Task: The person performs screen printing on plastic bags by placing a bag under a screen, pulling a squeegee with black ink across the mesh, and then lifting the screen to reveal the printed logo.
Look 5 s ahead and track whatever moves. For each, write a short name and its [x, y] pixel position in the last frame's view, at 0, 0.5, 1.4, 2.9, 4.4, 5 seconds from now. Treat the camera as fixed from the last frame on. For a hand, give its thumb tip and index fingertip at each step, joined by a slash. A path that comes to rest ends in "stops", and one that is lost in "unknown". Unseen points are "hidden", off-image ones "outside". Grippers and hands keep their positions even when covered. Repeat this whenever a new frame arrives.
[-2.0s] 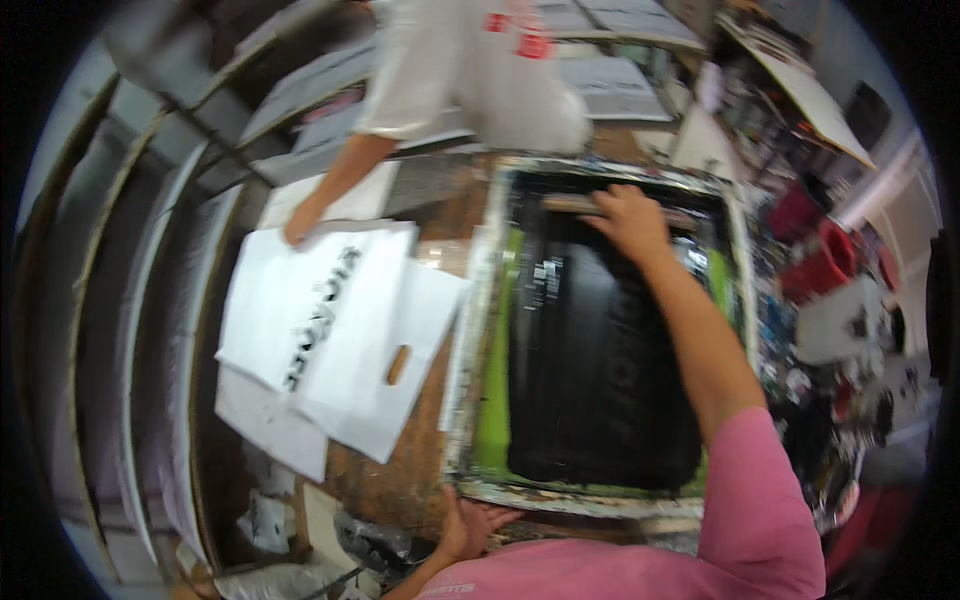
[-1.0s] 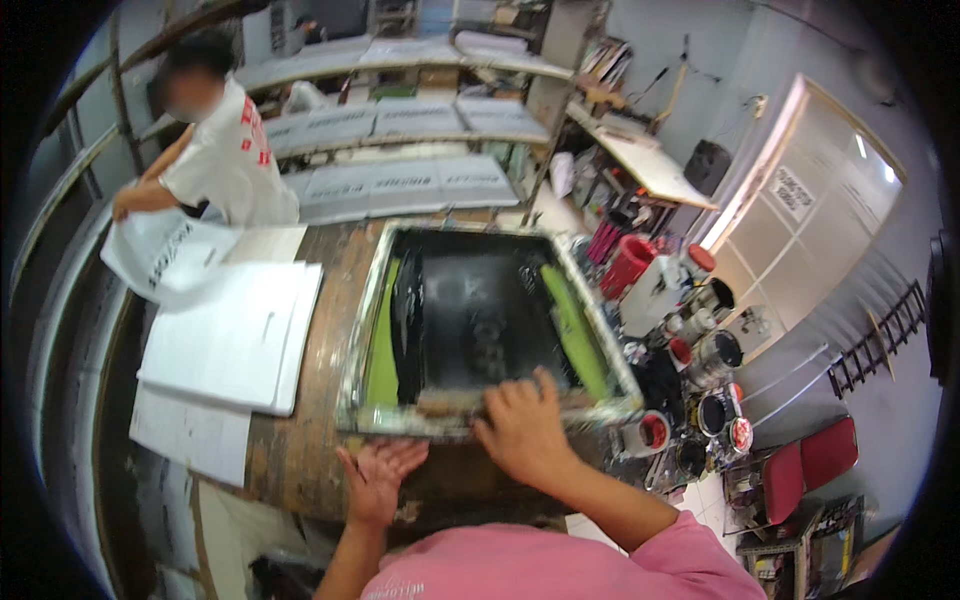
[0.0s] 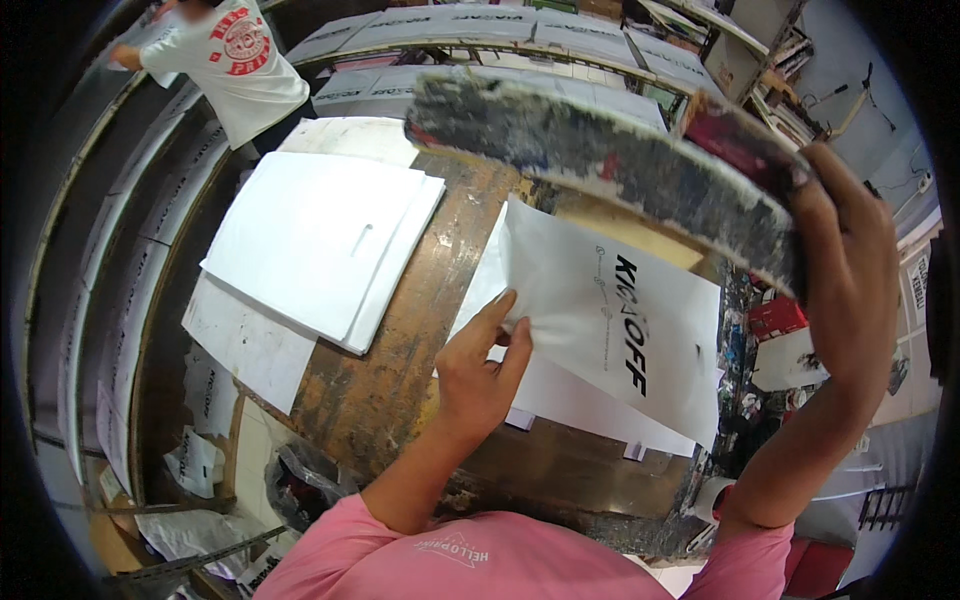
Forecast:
wooden squeegee: [780, 168] [760, 239] [576, 453] [706, 352] [778, 200] [620, 430]
ink-stained screen printing frame: [630, 172] [655, 265] [602, 322] [657, 332] [715, 250] [614, 335]
white plastic bag: [607, 322] [406, 325] [316, 309] [316, 309] hidden hidden
white plastic bag: [562, 408] [562, 408] [562, 408] [562, 408] [337, 272] [303, 300]
left hand: [516, 337]/[498, 297] [289, 315]/[267, 282] [422, 417]/[453, 419] [505, 446]/[500, 349] [219, 266]/[200, 249] [386, 410]/[457, 408]
right hand: [784, 181]/[788, 172] [766, 256]/[782, 233] [556, 472]/[565, 438] [697, 368]/[725, 358] [785, 193]/[803, 185] [618, 440]/[617, 399]

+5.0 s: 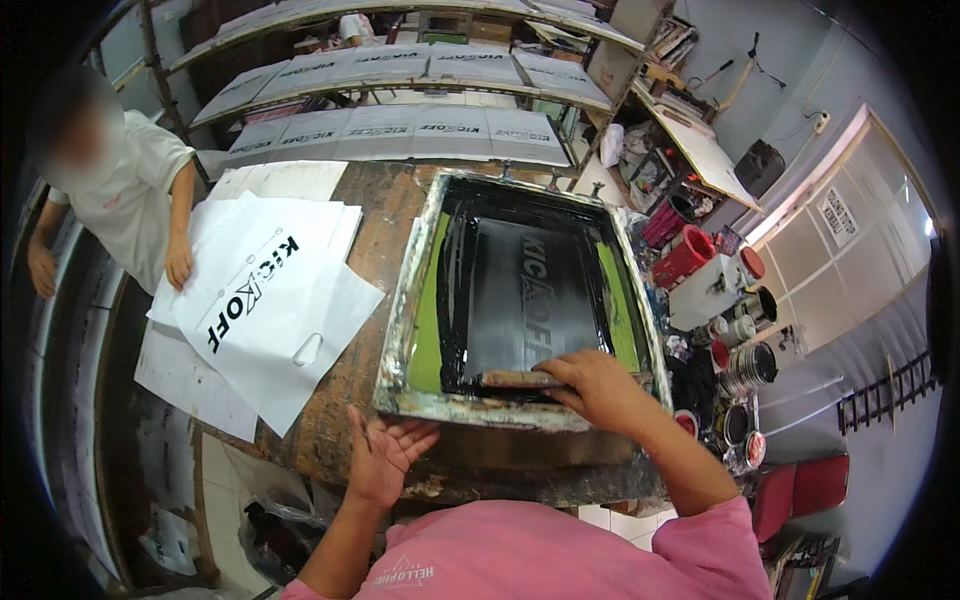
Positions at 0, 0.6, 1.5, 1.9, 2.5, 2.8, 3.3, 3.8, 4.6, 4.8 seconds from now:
wooden squeegee: [555, 379] [512, 213] [530, 380] [580, 315] [602, 118] [592, 132] [597, 181] [537, 389] [526, 238] [526, 246]
ink-stained screen printing frame: [525, 297] [510, 311] [526, 304] [557, 263] [491, 164] [498, 177] [533, 219] [520, 295] [509, 300] [511, 300]
white plastic bag: [522, 305] [522, 305] [522, 305] [522, 305] [509, 278] [514, 278] [300, 315] [254, 295] stops
left hand: [343, 402]/[405, 397] [341, 433]/[389, 445] [350, 406]/[394, 405] [314, 393]/[391, 349] [469, 357]/[437, 316] [404, 328]/[388, 293] [205, 311]/[186, 283] [382, 402]/[425, 396] [383, 452]/[404, 474] [382, 439]/[417, 447]
right hand: [556, 388]/[544, 353] [490, 215]/[494, 200] [501, 392]/[516, 370] [549, 330]/[568, 303] [606, 120]/[619, 125] [610, 131]/[628, 117] [612, 178]/[628, 158] [526, 411]/[532, 384] [506, 249]/[514, 234] [507, 259]/[523, 253]

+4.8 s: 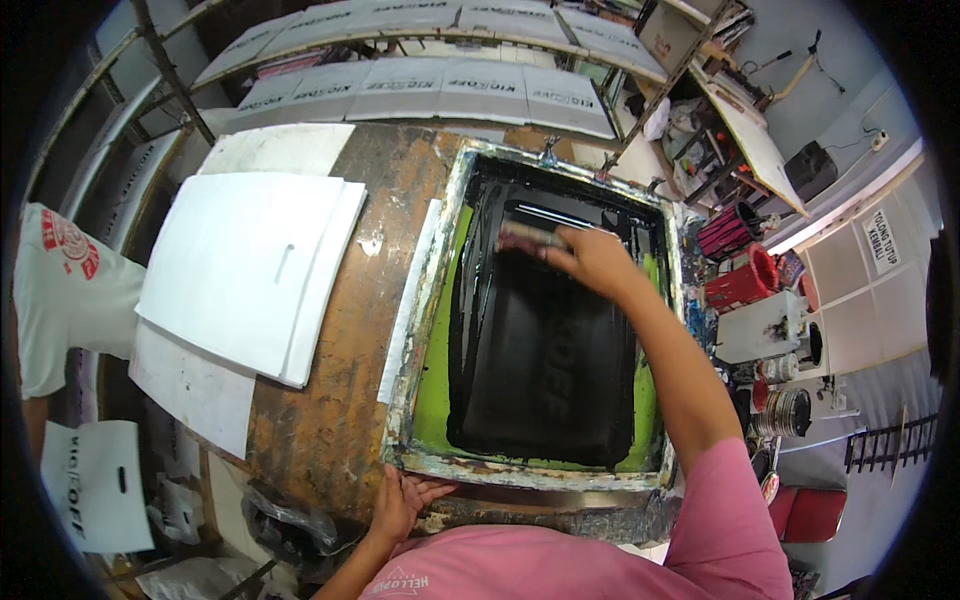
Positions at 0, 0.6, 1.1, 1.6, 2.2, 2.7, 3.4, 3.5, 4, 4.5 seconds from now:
wooden squeegee: [567, 247] [622, 400] [759, 177] [768, 151] [744, 229] [584, 439] [563, 219] [562, 247] [545, 441] [595, 428]
ink-stained screen printing frame: [543, 315] [582, 351] [557, 196] [543, 192] [660, 279] [561, 336] [544, 319] [542, 317] [561, 326] [585, 348]
white plastic bag: [528, 411] [528, 411] [528, 411] [543, 339] [274, 312] [227, 415] [227, 415] [227, 415] [227, 415] hidden
left hand: [383, 462]/[421, 466] [305, 510]/[426, 437] [478, 434]/[424, 377] [405, 369]/[382, 320] [169, 331]/[147, 297] [350, 456]/[417, 434] [362, 465]/[401, 469] [356, 466]/[396, 467] [358, 441]/[408, 440] [330, 482]/[400, 442]
right hand: [543, 262]/[563, 254] [616, 422]/[648, 387] [775, 184]/[775, 171] [816, 182]/[785, 165] [738, 238]/[771, 186] [597, 448]/[583, 408] [536, 226]/[550, 207] [532, 256]/[544, 234] [518, 453]/[533, 425] [578, 457]/[608, 422]

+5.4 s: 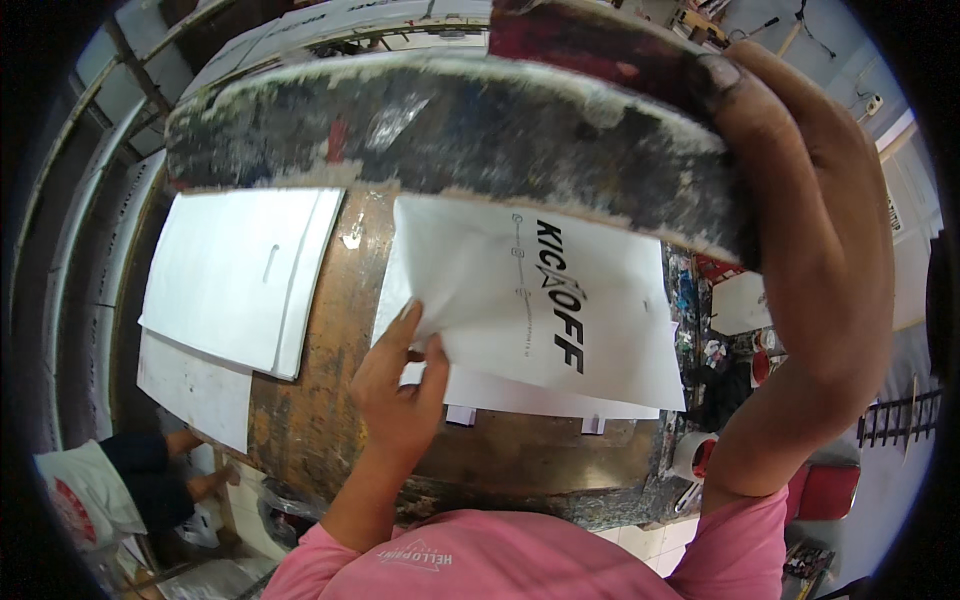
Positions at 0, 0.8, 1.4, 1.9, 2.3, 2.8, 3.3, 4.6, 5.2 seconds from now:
wooden squeegee: [675, 67] [663, 185] [531, 428] [540, 323] [547, 206] [553, 444] [659, 234] [697, 158] [564, 413]
ink-stained screen printing frame: [487, 142] [612, 263] [539, 312] [534, 298] [531, 297] [547, 315] [571, 287] [639, 233] [530, 311]
white plastic bag: [540, 300] [253, 344] [236, 385] [236, 385] [236, 385] [236, 385] hidden hidden hidden
white plastic bag: [518, 402] [518, 402] [518, 402] [518, 402] [518, 402] [518, 402] [518, 402] [274, 321] [232, 358]
left hand: [431, 353]/[409, 313] [158, 333]/[127, 311] [361, 434]/[419, 417] [361, 448]/[415, 450] [374, 444]/[421, 438] [345, 453]/[425, 437] [447, 397]/[396, 346] [172, 349]/[152, 320] [351, 438]/[408, 427]
right hand: [722, 96]/[720, 80] [667, 205]/[700, 156] [509, 448]/[526, 418] [513, 343]/[523, 311] [514, 214]/[534, 205] [522, 457]/[541, 433] [656, 258]/[699, 243] [650, 151]/[697, 137] [566, 413]/[555, 381]

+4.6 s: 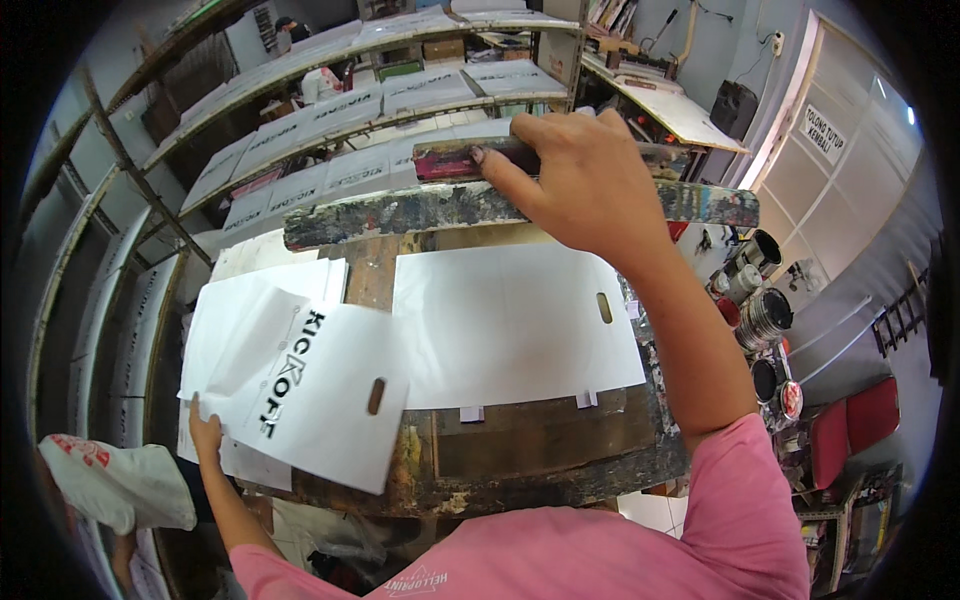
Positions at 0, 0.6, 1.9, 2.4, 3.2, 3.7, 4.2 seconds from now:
wooden squeegee: [525, 157] [551, 385] [534, 407] [541, 348] [509, 94] [509, 152] [518, 213]
ink-stained screen printing frame: [510, 207] [501, 312] [515, 315] [504, 296] [425, 173] [440, 213] [510, 237]
white plastic bag: [305, 382] [277, 394] [277, 394] hidden hidden hidden hidden
white plastic bag: [513, 325] [513, 325] [513, 325] [513, 325] [460, 284] [375, 363] [227, 377]
left hand: [213, 415]/[193, 391] [382, 443]/[430, 436] [381, 444]/[422, 444] [344, 443]/[399, 408] [444, 358]/[412, 328] [274, 420]/[251, 396] [344, 415]/[316, 356]
right hand: [490, 164]/[529, 147] [552, 385]/[536, 363] [505, 423]/[520, 400] [523, 371]/[534, 342] [526, 100]/[541, 87] [516, 150]/[547, 152] [514, 230]/[543, 139]

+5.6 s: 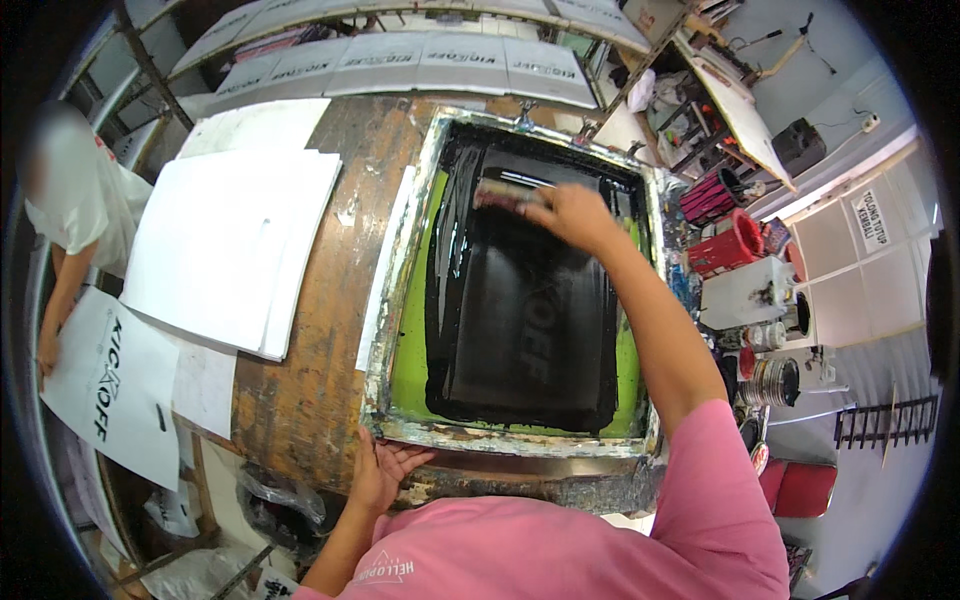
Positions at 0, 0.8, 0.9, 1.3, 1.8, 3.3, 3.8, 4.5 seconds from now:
wooden squeegee: [543, 206] [663, 322] [691, 287] [730, 106] [746, 69] [557, 353] [547, 160] [528, 408]
ink-stained screen printing frame: [525, 285] [617, 313] [628, 309] [654, 177] [651, 119] [541, 291] [525, 282] [536, 289]
white plastic bag: [516, 318] [516, 318] [516, 318] [516, 318] [531, 293] [98, 297] [98, 297] hidden
left hand: [354, 423]/[403, 414] [308, 439]/[378, 323] [425, 399]/[396, 311] [456, 396]/[408, 341] [479, 364]/[430, 310] [347, 407]/[404, 399] [345, 418]/[395, 417] [337, 412]/[395, 404]
right hand: [520, 216]/[539, 212] [614, 336]/[664, 303] [649, 291]/[696, 273] [740, 111]/[753, 117] [749, 60]/[757, 85] [554, 363]/[546, 332] [526, 165]/[530, 147] [498, 426]/[513, 399]

